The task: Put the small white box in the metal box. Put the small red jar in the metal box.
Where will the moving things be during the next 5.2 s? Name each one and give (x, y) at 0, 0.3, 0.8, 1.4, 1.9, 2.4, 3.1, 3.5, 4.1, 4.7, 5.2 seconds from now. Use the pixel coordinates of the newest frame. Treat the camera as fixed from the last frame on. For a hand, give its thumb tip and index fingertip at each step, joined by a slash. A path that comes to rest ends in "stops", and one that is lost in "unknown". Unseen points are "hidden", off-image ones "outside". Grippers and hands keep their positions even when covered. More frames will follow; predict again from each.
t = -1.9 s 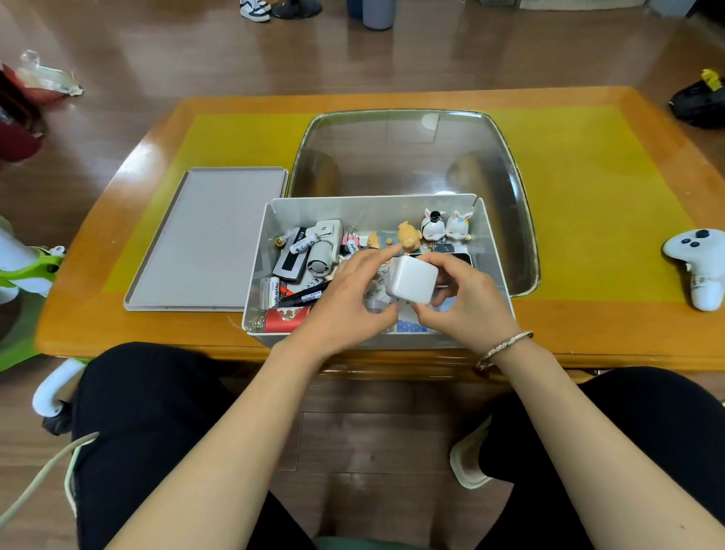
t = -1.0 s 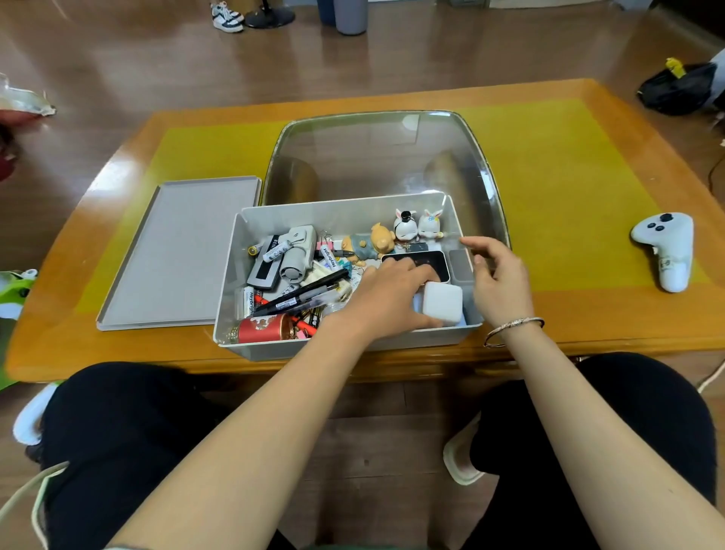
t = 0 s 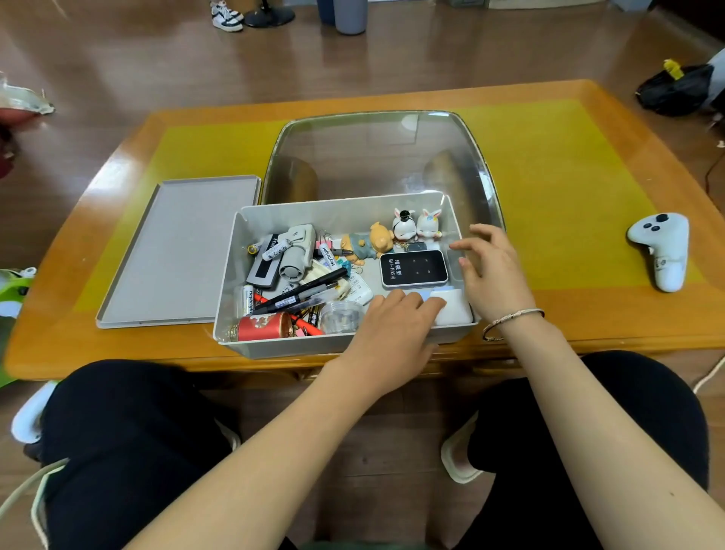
small white box: (451, 306) (442, 311) (439, 310) (437, 306) stops
small round transparent box: (340, 318) (340, 318) (340, 318) (340, 318) (313, 300) (375, 264) (344, 317) stops
round transparent lid: (340, 314) (340, 314) (340, 314) (340, 314) (325, 298) (381, 259) (342, 315) stops
white remote control: hidden hidden hidden (355, 286) (355, 286) (355, 286) (343, 270) (343, 272) (348, 274) (348, 286) (345, 285)
light grey gadget with round end: (296, 252) (296, 252) (296, 252) (296, 252) (296, 252) (296, 252) (296, 252) (296, 252) (299, 250) (289, 257) (284, 272)
left hand: (437, 334)/(439, 296) (424, 328)/(421, 290) (407, 329)/(424, 314) (286, 282)/(281, 260) (245, 289)/(234, 254) (248, 289)/(237, 255) (249, 267)/(250, 229) (244, 260)/(253, 237) (304, 255)/(292, 236) (279, 263)/(277, 240) (271, 277)/(276, 257)
right hand: (468, 255)/(453, 244) (448, 279)/(420, 278) (450, 279)/(428, 284) (380, 280)/(369, 271) (303, 318)/(331, 307) (364, 285)/(378, 240) (343, 265)/(357, 262) (343, 285)/(346, 261) (374, 280)/(359, 267) (388, 291)/(357, 279) (376, 277)/(345, 278)

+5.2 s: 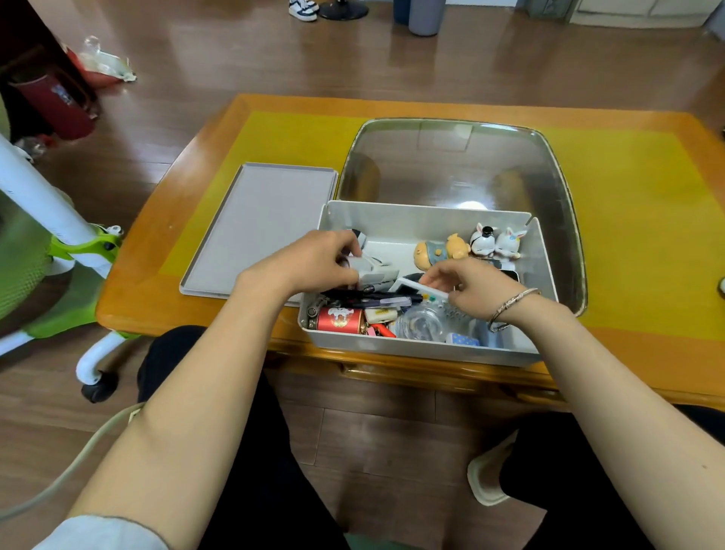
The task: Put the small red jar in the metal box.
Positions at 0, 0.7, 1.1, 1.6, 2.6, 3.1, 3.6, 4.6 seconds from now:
small red jar with gold cap: (338, 320) (339, 319) (351, 299) (425, 265) (438, 258) (437, 247) (429, 251) (435, 251)
light grey gadget with round end: (372, 271) (337, 257) (329, 251) (331, 248) (343, 317) stops
bunch of black pens: (372, 298) (372, 298) (372, 298) (372, 298) (372, 298) (399, 289) (365, 256) hidden
left hand: (355, 274)/(360, 255) (320, 233)/(327, 225) (310, 231)/(318, 221) (310, 231)/(319, 223) (347, 236)/(342, 250) (410, 324)/(405, 282) (362, 280)/(379, 247) (430, 298)/(406, 301)
right hand: (455, 290)/(422, 285) (352, 325)/(338, 302) (364, 310)/(351, 276) (428, 289)/(426, 260) (429, 278)/(434, 254) (422, 258)/(434, 241) (415, 263)/(427, 249) (422, 259)/(433, 246)

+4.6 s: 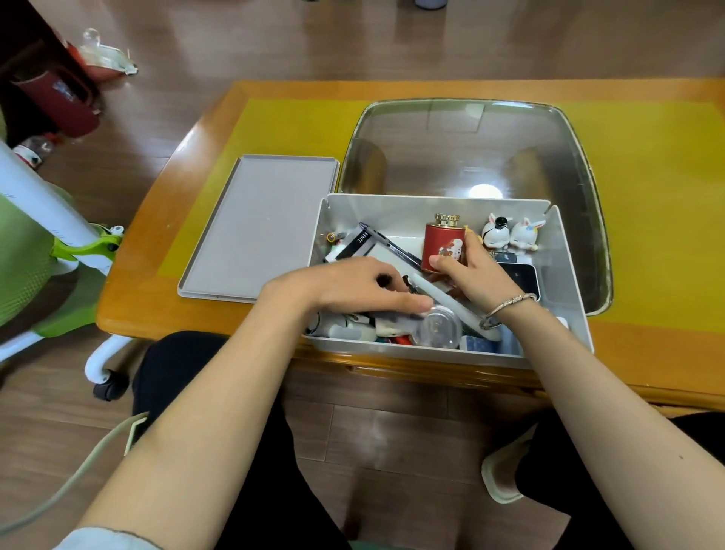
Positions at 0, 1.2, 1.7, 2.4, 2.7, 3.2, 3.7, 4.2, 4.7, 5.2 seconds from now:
small red jar with gold cap: (443, 245) (430, 239) (401, 232) (447, 196) (431, 217) (398, 238) stops
small white packet with pastel print: hidden hidden (345, 234) (392, 253) (387, 263) (375, 256) (375, 256) (377, 256) (372, 247) (377, 248)
left hand: (436, 301)/(412, 302) (338, 250)/(345, 234) (351, 250)/(333, 219) (403, 272)/(385, 245) (400, 281)/(380, 259) (388, 271)/(375, 239) (388, 270)/(373, 232) (391, 270)/(375, 229) (382, 262)/(371, 219) (375, 258)/(373, 232)
right hand: (428, 255)/(440, 239) (412, 250)/(427, 236) (389, 245)/(409, 235) (432, 207)/(448, 184) (420, 238)/(430, 195) (403, 239)/(401, 207) (390, 225)/(394, 217) (394, 226)/(406, 211) (396, 227)/(406, 216) (395, 228)/(408, 219)

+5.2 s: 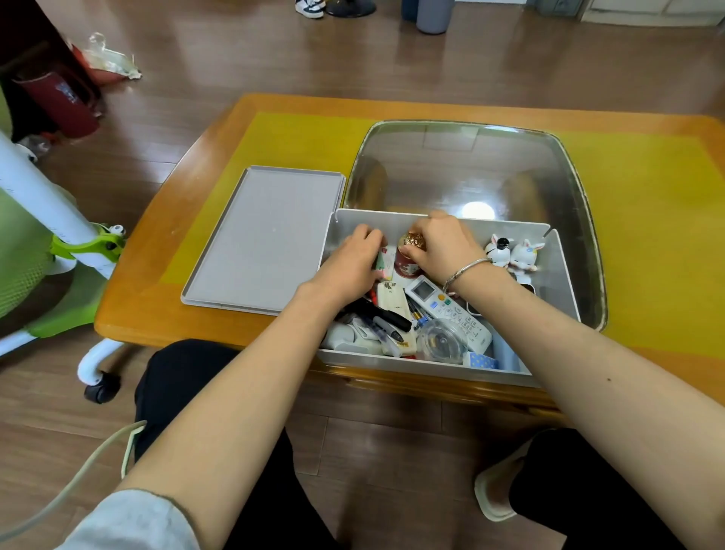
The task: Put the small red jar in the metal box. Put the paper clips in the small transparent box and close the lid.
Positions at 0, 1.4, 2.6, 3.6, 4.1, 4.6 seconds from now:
small round transparent box: (438, 344) (438, 344) (438, 344) (438, 344) (437, 342) (450, 322)
round transparent lid: (438, 342) (438, 342) (438, 342) (438, 342) (437, 341) (444, 320)
left hand: (380, 273)/(380, 248) (362, 276)/(352, 217) (407, 286)/(403, 276) (408, 283)/(394, 274) (401, 281)/(391, 264) (413, 310)/(412, 267)
right hand: (402, 245)/(414, 237) (409, 248)/(408, 232) (414, 251)/(416, 226) (421, 247)/(430, 226) (428, 344)/(441, 306) (447, 314)/(454, 305)

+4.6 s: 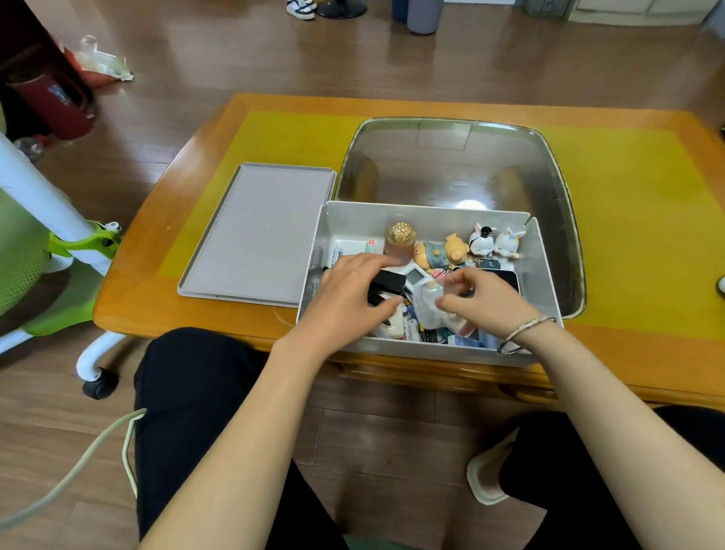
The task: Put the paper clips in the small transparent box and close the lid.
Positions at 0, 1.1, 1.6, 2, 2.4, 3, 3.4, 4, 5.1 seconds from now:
small round transparent box: (436, 306) (323, 241) (321, 241) (381, 271) (402, 278) (407, 285) (394, 282) (325, 250) (325, 245)
round transparent lid: (431, 304) (323, 235) (320, 232) (387, 263) (404, 272) (414, 283) (422, 279) (479, 277) hidden
white remote control: (419, 282) (430, 268) (437, 268) (434, 300) stops
flat black device with white label: (387, 282) (342, 263) stops
left hand: (400, 294)/(398, 254) (340, 256)/(332, 221) (340, 253)/(304, 220) (396, 290)/(377, 234) (411, 275)/(391, 255) (408, 266)/(401, 266) (379, 242)/(389, 268) (345, 250)/(310, 217) (344, 262)/(308, 222)
right hand: (432, 298)/(439, 290) (437, 285)/(445, 286) (442, 281)/(443, 275) (378, 244)/(390, 266) (397, 238)/(424, 281) (405, 258)/(396, 268) (409, 303)/(418, 257) (473, 280)/(479, 250) (443, 266)/(452, 255)

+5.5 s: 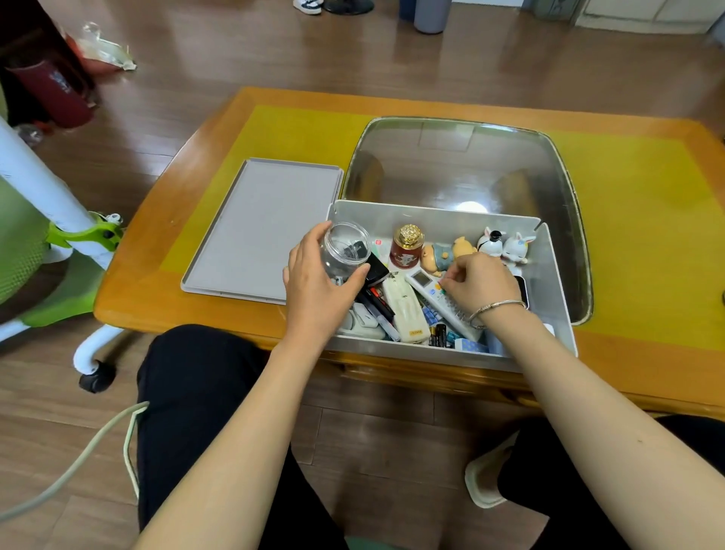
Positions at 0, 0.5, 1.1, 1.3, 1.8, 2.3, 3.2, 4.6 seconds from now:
small round transparent box: (344, 251) (407, 274) (402, 271) (384, 256) (383, 256) (387, 258) stops
white remote control: (442, 304) (442, 304) (442, 304) (442, 304) (441, 285) stops
pink binder clip: (444, 279) (454, 263) (395, 282) (391, 277) (380, 265) (384, 267) stops
blue binder clip: (451, 338) (451, 338) (451, 338) (451, 338) (451, 338) hidden hidden (485, 280)
left hand: (365, 264)/(330, 224) (431, 290)/(392, 249) (408, 294)/(395, 245) (410, 264)/(372, 245) (408, 268)/(364, 237) (410, 270)/(365, 237) (411, 272)/(368, 239) (413, 274)/(373, 242)
right hand: (447, 279)/(448, 286) (462, 254)/(460, 261) (458, 288)/(455, 284) (459, 313)/(469, 302) (451, 297)/(452, 288) (446, 333)/(463, 332) (444, 333)/(444, 328) (485, 263)/(494, 274)

